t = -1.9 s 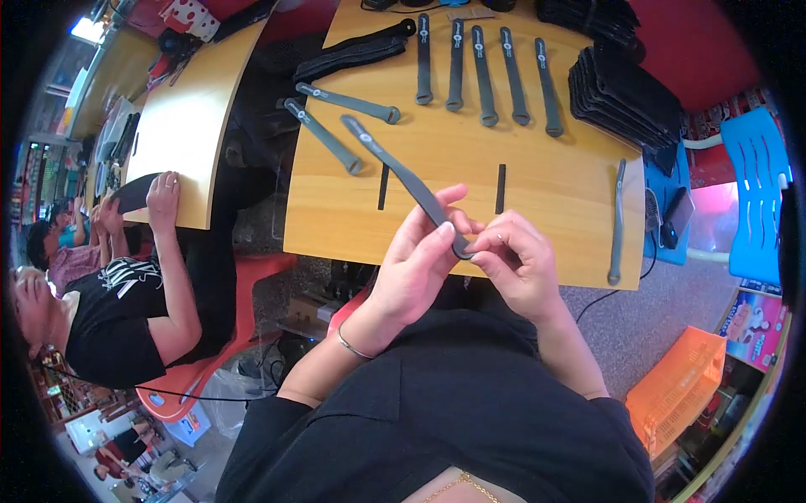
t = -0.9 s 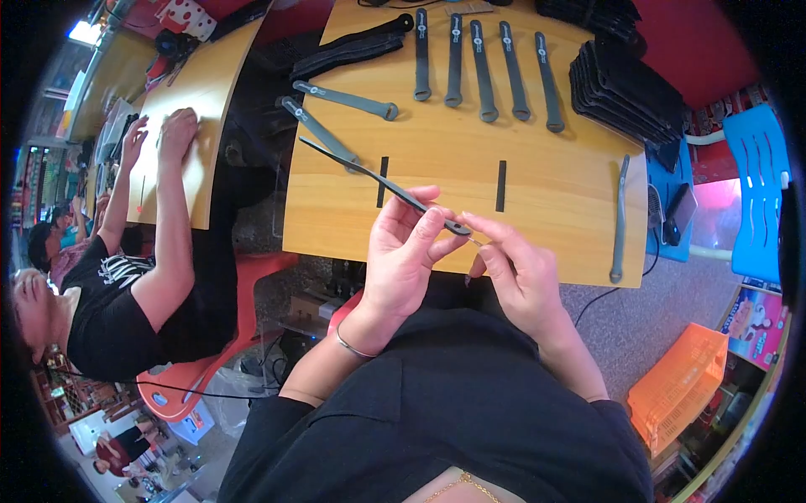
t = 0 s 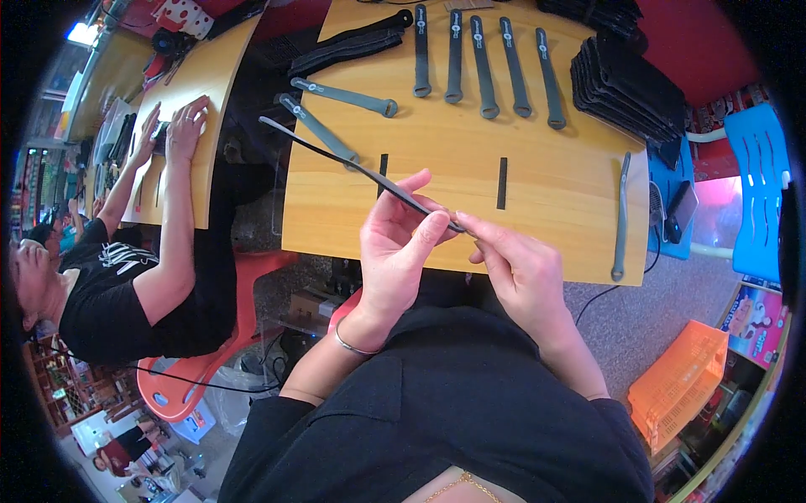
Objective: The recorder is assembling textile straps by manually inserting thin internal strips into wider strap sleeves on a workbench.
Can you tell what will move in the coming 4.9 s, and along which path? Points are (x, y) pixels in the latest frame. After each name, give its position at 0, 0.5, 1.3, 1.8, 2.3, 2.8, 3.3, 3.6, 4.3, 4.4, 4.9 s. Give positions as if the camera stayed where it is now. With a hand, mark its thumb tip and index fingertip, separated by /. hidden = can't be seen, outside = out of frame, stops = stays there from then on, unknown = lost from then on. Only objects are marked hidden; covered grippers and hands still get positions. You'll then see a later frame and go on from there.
grey hook-and-loop strap with white logo: (368, 172) (377, 158) (387, 159) (401, 133) (400, 146) (416, 131) (439, 108) (437, 123) (429, 125) (425, 127) (428, 144)
small awl-like metal pick tool: hidden hidden hidden (469, 203) (471, 203) (468, 201) (466, 203) (486, 205) (473, 208) (474, 208) (497, 213)
left hand: (444, 212)/(428, 171) (448, 211)/(438, 184) (458, 208)/(459, 202) (461, 204)/(457, 204) (463, 203)/(461, 193) (461, 200)/(458, 193) (459, 197)/(455, 195) (455, 206)/(458, 193) (461, 203)/(460, 198) (464, 204)/(459, 204) (467, 220)/(458, 226)
right hand: (489, 241)/(469, 215) (476, 236)/(464, 212) (481, 228)/(471, 201) (479, 220)/(472, 197) (481, 211)/(472, 192) (474, 213)/(469, 194) (474, 212)/(470, 196) (491, 199)/(483, 182) (480, 213)/(475, 195) (484, 213)/(478, 197) (473, 223)/(479, 212)

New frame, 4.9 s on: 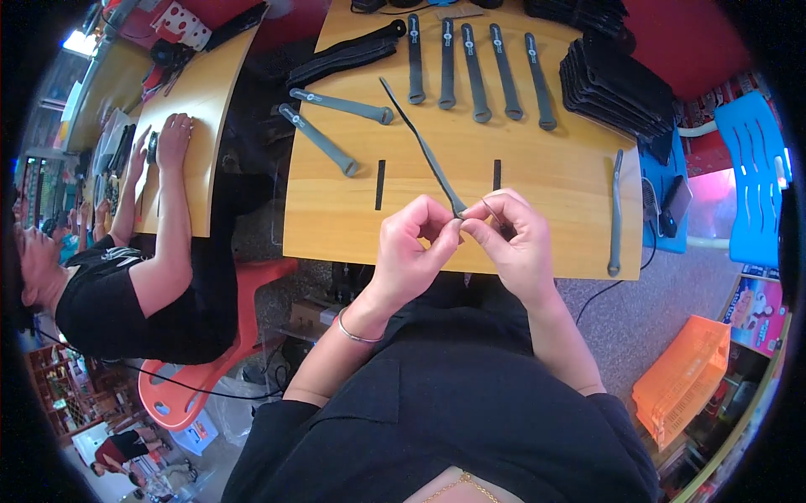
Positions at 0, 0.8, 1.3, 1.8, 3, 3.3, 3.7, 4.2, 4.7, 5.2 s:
grey hook-and-loop strap with white logo: (423, 147) (423, 165) (482, 187) (441, 265) (251, 241) (287, 217) (279, 220) (409, 299) (449, 177) (560, 147)
grey hook-and-loop strap with white logo: hidden hidden hidden (553, 251) (643, 182) (590, 204) (567, 195) stops
small awl-like metal pick tool: (491, 211) (488, 208) (555, 219) (620, 232) hidden hidden hidden hidden (451, 229) hidden
left hand: (463, 220)/(454, 225) (469, 230)/(455, 233) (476, 244)/(467, 258) (370, 256)/(371, 278) (189, 263)/(212, 278) (201, 254)/(221, 269) (205, 254)/(224, 270) (357, 322)/(329, 312) (440, 250)/(440, 227) (292, 133)/(291, 132)
right hand: (468, 222)/(474, 211) (471, 219)/(477, 218) (468, 249)/(485, 250) (608, 230)/(608, 245) (689, 216)/(700, 232) (606, 248)/(614, 247) (575, 256)/(585, 245) (494, 274)/(483, 283) (453, 210)/(417, 181) (541, 178)/(543, 128)

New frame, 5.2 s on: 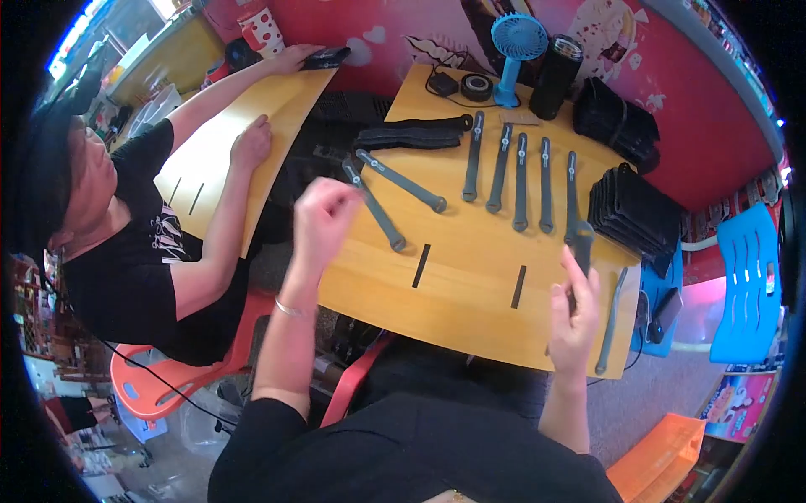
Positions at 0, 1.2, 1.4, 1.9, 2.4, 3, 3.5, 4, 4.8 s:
grey hook-and-loop strap with white logo: (579, 267) (582, 288) (586, 289) (578, 287) (473, 323) (474, 277) (473, 251) stops
left hand: (361, 195)/(360, 194) (265, 166)/(259, 167) (265, 163)/(260, 163) (282, 162)/(276, 163) (470, 319)/(480, 309) (425, 262)/(430, 256) (424, 231)/(419, 223) stops
right hand: (559, 288)/(571, 250) (569, 306)/(575, 274) (569, 308)/(576, 278) (561, 310)/(563, 283) (499, 348)/(486, 339) (540, 295)/(533, 284) (535, 264)/(538, 259) stops

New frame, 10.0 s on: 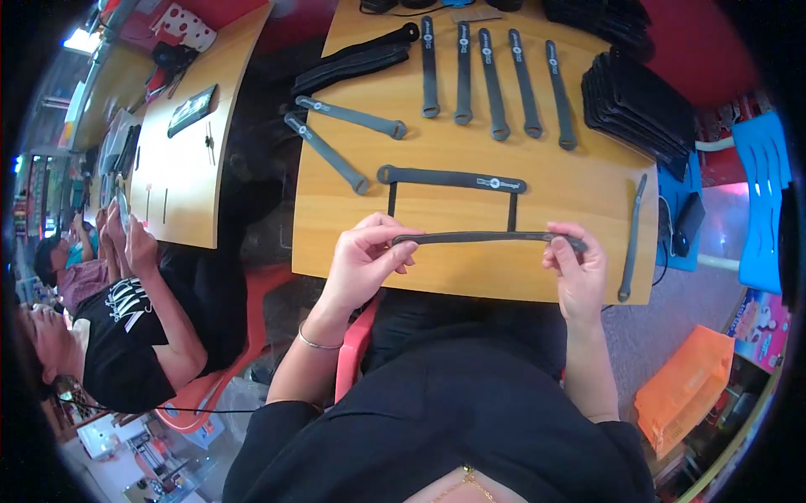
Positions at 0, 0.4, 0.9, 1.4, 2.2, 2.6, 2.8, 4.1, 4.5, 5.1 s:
grey hook-and-loop strap with white logo: (485, 236) (454, 202) (452, 187) stops
left hand: (416, 243)/(420, 232) (381, 196)/(380, 189) (383, 179)/(380, 170) (382, 179)/(379, 175) stops
right hand: (563, 234)/(556, 221) (538, 210)/(534, 198) (537, 195)/(534, 179) (534, 192)/(543, 187) unknown

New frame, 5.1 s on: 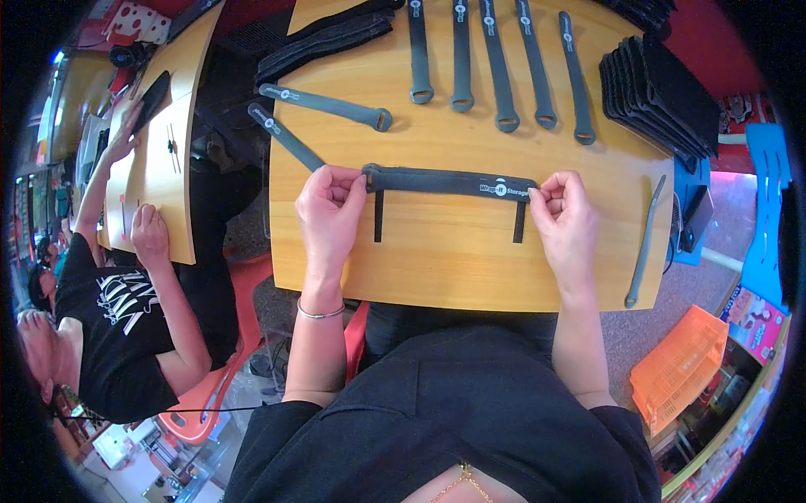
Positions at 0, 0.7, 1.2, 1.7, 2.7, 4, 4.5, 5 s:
grey hook-and-loop strap with white logo: (645, 243) (645, 243) (645, 243) (645, 243) (637, 236) (471, 219) (450, 197) (447, 192)
right hand: (537, 187)/(550, 187) (536, 189)/(548, 187) (540, 184)/(551, 181) (499, 226)/(517, 178) (639, 234)/(658, 223) (561, 228)/(558, 217) (545, 209)/(545, 197) (540, 204)/(545, 195)

